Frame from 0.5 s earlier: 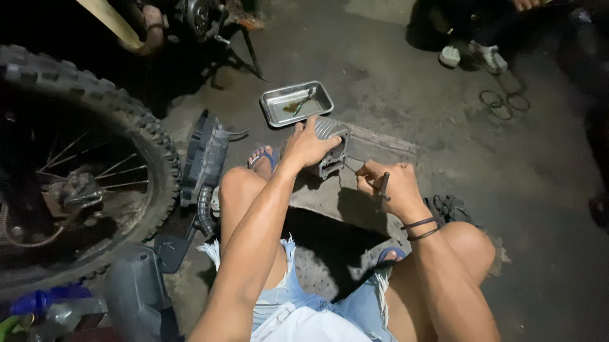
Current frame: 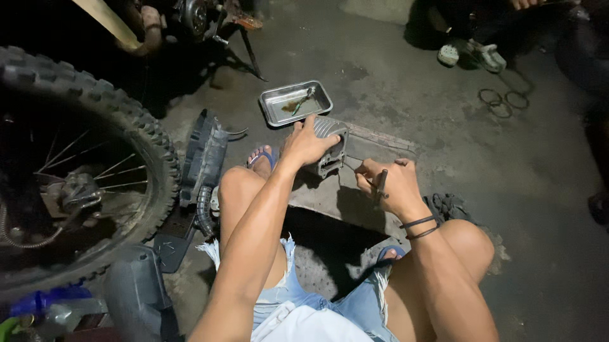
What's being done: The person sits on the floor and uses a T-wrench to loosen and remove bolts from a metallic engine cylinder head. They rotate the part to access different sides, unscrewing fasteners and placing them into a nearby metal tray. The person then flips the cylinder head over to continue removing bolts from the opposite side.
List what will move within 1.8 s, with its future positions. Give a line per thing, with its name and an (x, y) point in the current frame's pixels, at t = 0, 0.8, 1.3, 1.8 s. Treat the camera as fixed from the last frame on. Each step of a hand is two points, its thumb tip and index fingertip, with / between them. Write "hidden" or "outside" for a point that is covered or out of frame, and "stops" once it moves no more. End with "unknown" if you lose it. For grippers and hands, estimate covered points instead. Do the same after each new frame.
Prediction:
metal T-wrench: (371, 176) (387, 177) (372, 179) (385, 163)
right hand: (363, 181)/(367, 178) (378, 184)/(381, 178) (388, 170)/(383, 167) (397, 181)/(401, 184)

